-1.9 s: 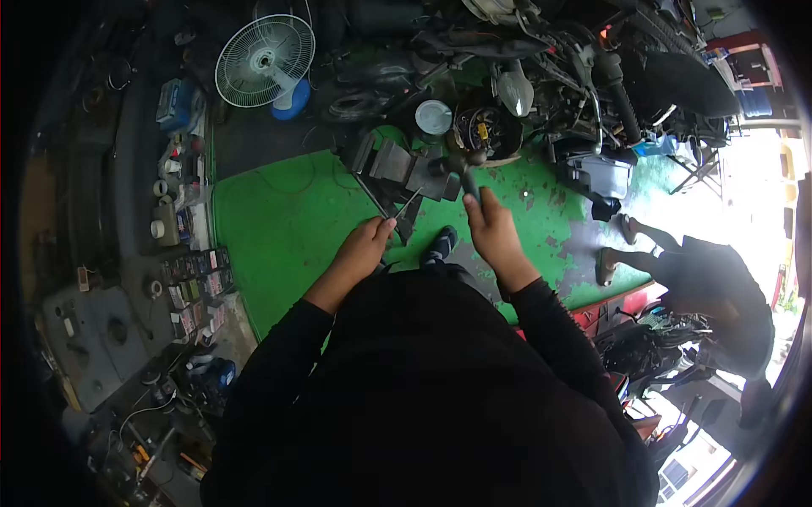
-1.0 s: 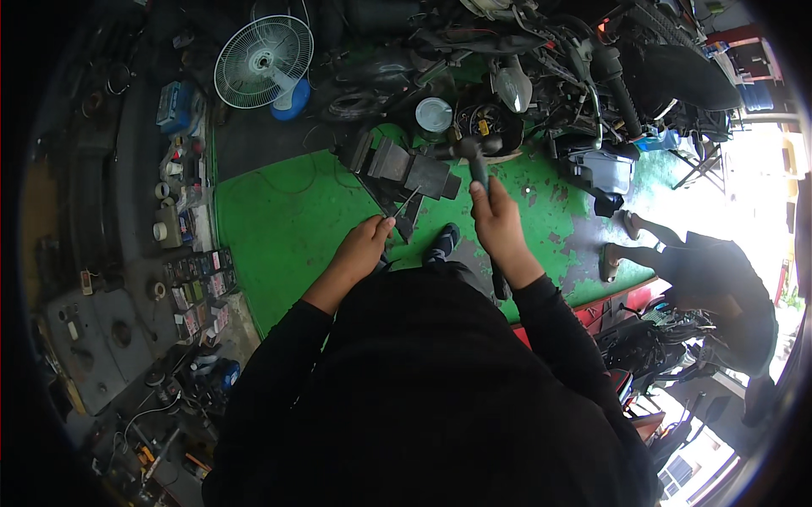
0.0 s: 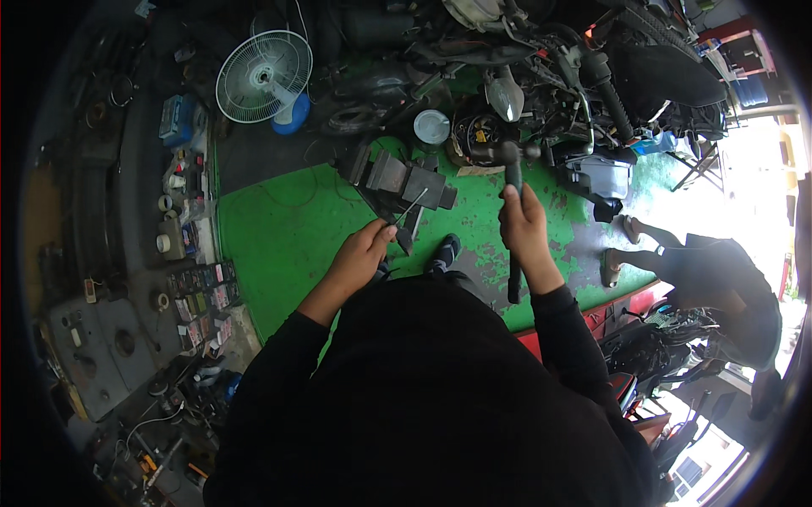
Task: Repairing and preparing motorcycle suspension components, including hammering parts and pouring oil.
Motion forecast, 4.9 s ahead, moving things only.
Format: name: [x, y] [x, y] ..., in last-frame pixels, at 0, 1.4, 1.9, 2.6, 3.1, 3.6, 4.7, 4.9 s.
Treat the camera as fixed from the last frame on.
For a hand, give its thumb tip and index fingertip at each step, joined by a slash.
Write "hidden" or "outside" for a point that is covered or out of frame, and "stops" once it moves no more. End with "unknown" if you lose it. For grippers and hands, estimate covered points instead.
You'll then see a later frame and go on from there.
ball-peen hammer: [513, 181] [513, 223] [504, 243] [344, 430] [323, 478] outside outside outside
red and black screwdriver: [401, 217] [424, 230] [373, 221] [465, 325] [436, 462] [460, 459] [507, 504] [512, 498]
left hand: [392, 230]/[387, 243] [416, 253]/[416, 223] [395, 236]/[391, 213] [452, 332]/[457, 330] [432, 464]/[434, 461] [457, 460]/[458, 458] [504, 505]/[504, 502] [510, 499]/[510, 497]
right hand: [508, 189]/[503, 202] [512, 231]/[510, 246] [505, 253]/[507, 262] [344, 435]/[336, 431] [324, 486]/[319, 484] outside outside outside

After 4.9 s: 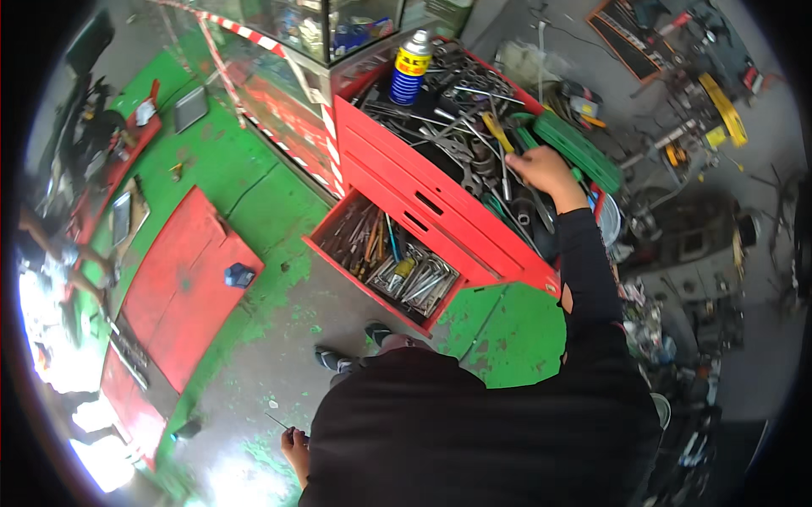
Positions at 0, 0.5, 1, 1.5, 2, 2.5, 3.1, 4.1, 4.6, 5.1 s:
ball-peen hammer: [539, 203] [539, 203] [539, 203] [539, 203] [539, 203] [539, 203] hidden hidden [553, 178] hidden
red and black screwdriver: [288, 430] [221, 392] [234, 388] [235, 402] [217, 358] [234, 361] [266, 401] hidden hidden hidden
T-handle socket wrench: hidden hidden hidden hidden hidden hidden hidden [239, 267] [242, 399] [251, 370]
shallow red tool cart drawer: [425, 234] [425, 234] [411, 236] [403, 246] [391, 252] [405, 236] [407, 229] stops
left hand: [293, 431]/[292, 428] [223, 391]/[223, 391] [241, 394]/[240, 390] [242, 408]/[240, 406] [226, 365]/[226, 364] [241, 366]/[241, 366] [276, 398]/[275, 397] [257, 283]/[254, 273] [257, 407]/[253, 401] [265, 381]/[263, 385]
right hand: [509, 160]/[526, 177] [401, 281]/[404, 282] [443, 238]/[426, 225] [431, 257]/[415, 241] [383, 272]/[368, 273] [365, 214]/[362, 225] [470, 137]/[479, 129] [507, 144]/[515, 150] [558, 195]/[569, 200] [588, 157]/[611, 157]

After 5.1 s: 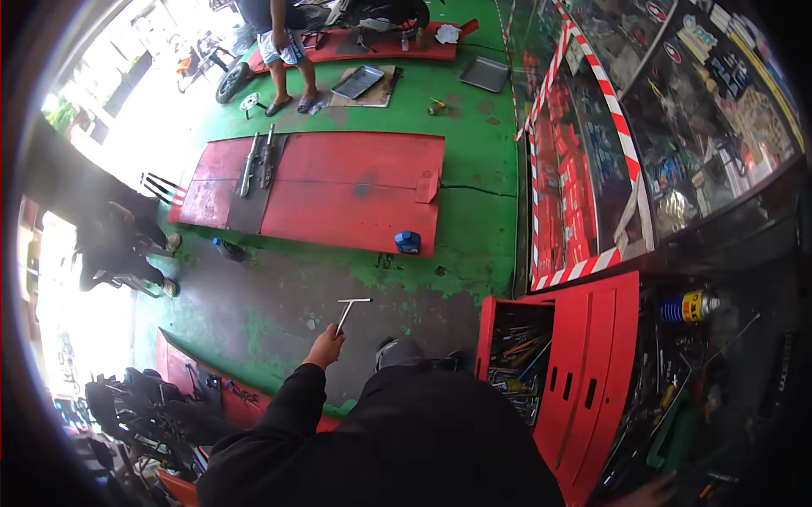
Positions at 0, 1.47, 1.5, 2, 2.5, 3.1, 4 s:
ball-peen hammer: hidden [242, 160] [239, 161] [250, 166] [272, 150] [274, 131] hidden
T-handle socket wrench: [344, 318] [227, 95] [223, 100] [227, 121] [242, 118] [244, 133] hidden
left hand: [344, 336]/[338, 335] [230, 147]/[228, 154] [227, 149]/[225, 156] [249, 151]/[245, 156] [268, 137]/[263, 143] [263, 127]/[260, 136] [273, 103]/[275, 106]
right hand: [676, 470]/[682, 480] [301, 122]/[302, 126] [306, 112]/[307, 116] [419, 74]/[426, 87] [375, 57]/[382, 60] [252, 80]/[255, 83] [254, 114]/[253, 106]

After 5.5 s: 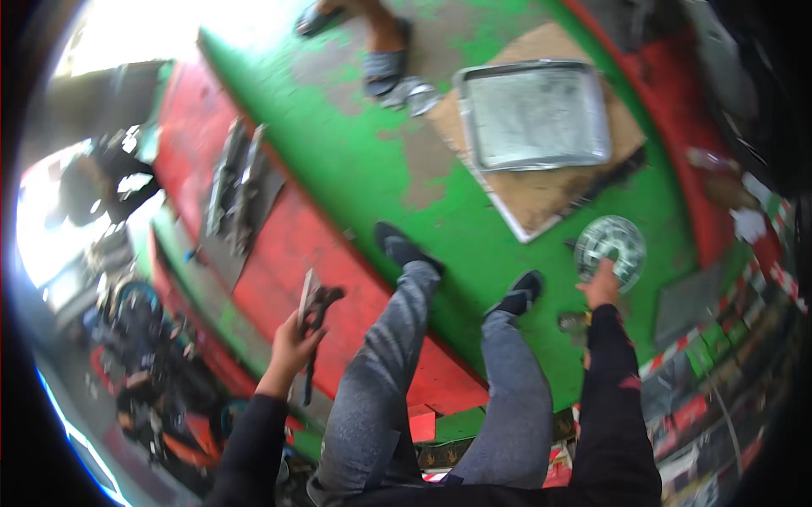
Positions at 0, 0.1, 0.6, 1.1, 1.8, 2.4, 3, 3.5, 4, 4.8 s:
ball-peen hammer: [313, 332] [323, 327] [326, 300] [402, 189] [511, 137] [481, 172] [505, 131] [572, 138] [578, 133] [450, 18]
T-handle socket wrench: [304, 308] [308, 305] [285, 275] [277, 188] [388, 139] [397, 164] stops
stool with brake disc seat: [610, 253] [608, 257] [529, 260] hidden hidden hidden hidden hidden hidden hidden
dark grey fork leg: [247, 190] [247, 190] [247, 190] [247, 190] [247, 190] [248, 191] [192, 216] [409, 122] [421, 80] [421, 75]
left hand: [323, 332]/[312, 311] [332, 321]/[322, 304] [329, 286]/[320, 278] [332, 212]/[331, 207] [437, 143]/[432, 140] [265, 161]/[259, 155] [179, 194]/[183, 200] [410, 82]/[412, 96] [444, 64]/[438, 72] [460, 59]/[449, 62]
right hand: [579, 286]/[602, 260] [585, 288]/[603, 263] [368, 274]/[376, 271] [390, 137]/[404, 132] [510, 82]/[508, 68] [474, 133]/[475, 132] [527, 102]/[501, 90] [608, 107]/[587, 89] [603, 97]/[574, 65] [452, 46]/[464, 26]

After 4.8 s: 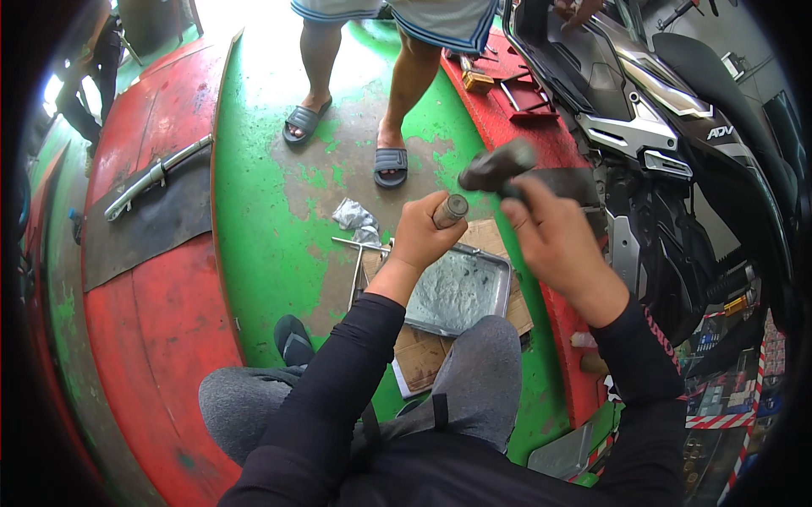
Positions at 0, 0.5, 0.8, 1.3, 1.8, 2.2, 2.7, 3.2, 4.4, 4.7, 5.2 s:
ball-peen hammer: [514, 190] [549, 189] [544, 183] [496, 224] [533, 188] [545, 177] [490, 213] [539, 183] [500, 206] [487, 213] [542, 177]
right hand: [508, 206]/[514, 198] [526, 201]/[530, 195] [520, 211]/[523, 207] [493, 230]/[508, 227] [521, 208]/[529, 203] [517, 207]/[525, 199] [492, 222]/[499, 212] [509, 212]/[517, 203] [497, 221]/[507, 210] [485, 225]/[495, 213] [506, 205]/[512, 199]

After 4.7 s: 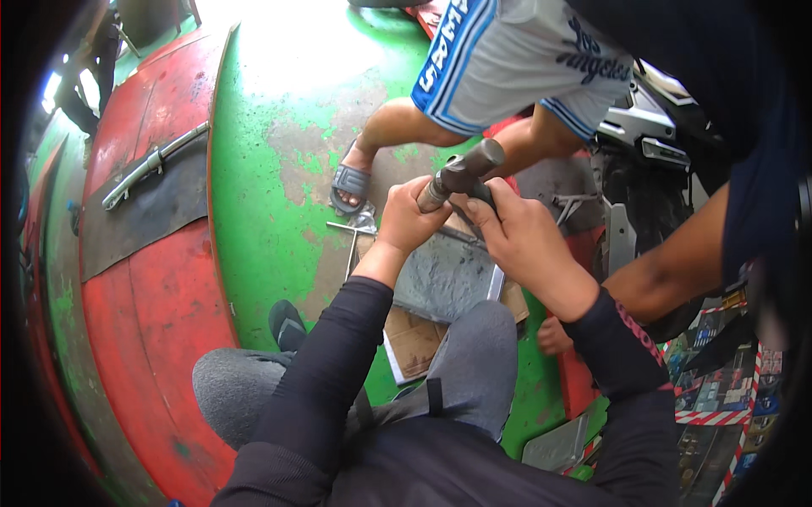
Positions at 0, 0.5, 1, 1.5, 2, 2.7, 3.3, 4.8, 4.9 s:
ball-peen hammer: [480, 191] [533, 153] [480, 197] [521, 162] [480, 198] [504, 374] hidden hidden hidden
dark grey fork leg: [431, 198] [433, 195] [433, 199] [434, 195] [434, 195] [396, 203] [384, 206] [417, 214] [406, 220]
left hand: [452, 205]/[443, 195] [448, 202]/[446, 191] [452, 202]/[442, 193] [451, 207]/[443, 195] [450, 204]/[442, 196] [409, 182]/[403, 168] [388, 186]/[380, 171] [337, 308]/[330, 302] [332, 293]/[325, 291]
right hand: [477, 203]/[488, 191] [497, 181]/[504, 176] [478, 198]/[488, 191] [494, 187]/[501, 179] [484, 193]/[494, 184] [493, 369]/[490, 370] [478, 377]/[473, 380] [420, 214]/[430, 197] [422, 211]/[430, 199]

